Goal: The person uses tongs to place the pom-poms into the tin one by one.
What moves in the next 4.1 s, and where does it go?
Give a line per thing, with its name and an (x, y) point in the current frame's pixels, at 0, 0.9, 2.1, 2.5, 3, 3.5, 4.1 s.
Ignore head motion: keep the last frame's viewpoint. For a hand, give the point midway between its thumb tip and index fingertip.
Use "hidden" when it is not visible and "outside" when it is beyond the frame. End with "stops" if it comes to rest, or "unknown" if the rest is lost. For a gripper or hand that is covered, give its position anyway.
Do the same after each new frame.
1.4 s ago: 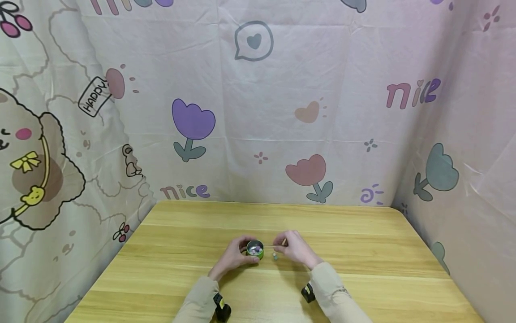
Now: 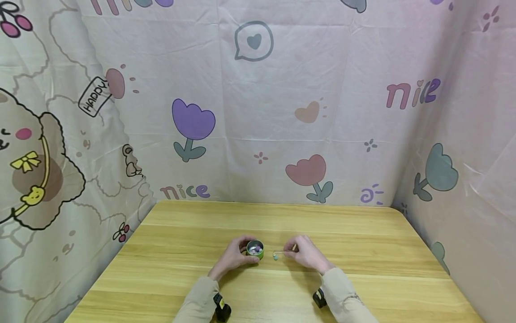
clear small tongs: (286, 251) (287, 253) (287, 254) (286, 253) (283, 250) (280, 248) (273, 244)
light blue pom-pom: (275, 257) (275, 257) (275, 257) (274, 256) (271, 254) (268, 250) (261, 246)
right hand: (280, 257) (282, 260) (281, 260) (280, 258) (277, 256) (273, 251) (268, 249)

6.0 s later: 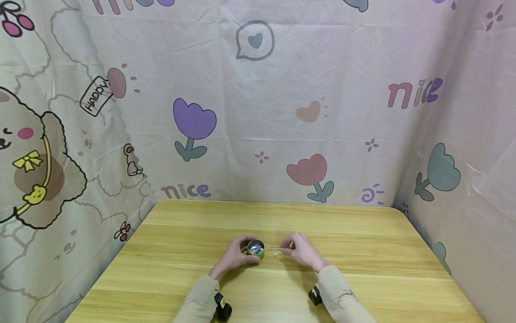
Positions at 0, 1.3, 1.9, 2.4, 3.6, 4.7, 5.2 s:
clear small tongs: (281, 249) (286, 251) (287, 251) (287, 251) (285, 250) (275, 245) (271, 244)
pale yellow pom-pom: (275, 254) (275, 254) (275, 254) (277, 254) (274, 251) (264, 246) (259, 246)
right hand: (276, 253) (280, 256) (281, 258) (282, 257) (279, 256) (269, 250) (265, 250)

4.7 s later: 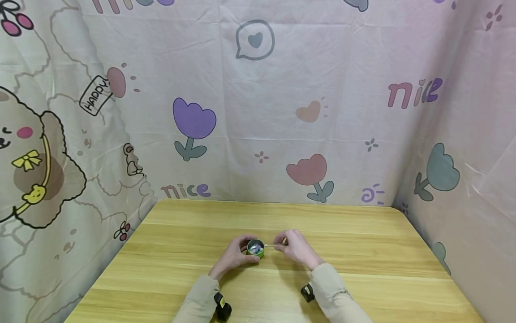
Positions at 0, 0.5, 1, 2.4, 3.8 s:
clear small tongs: (275, 245) (271, 244) (270, 245) (298, 245) (306, 251)
right hand: (269, 249) (265, 249) (264, 250) (294, 251) (303, 258)

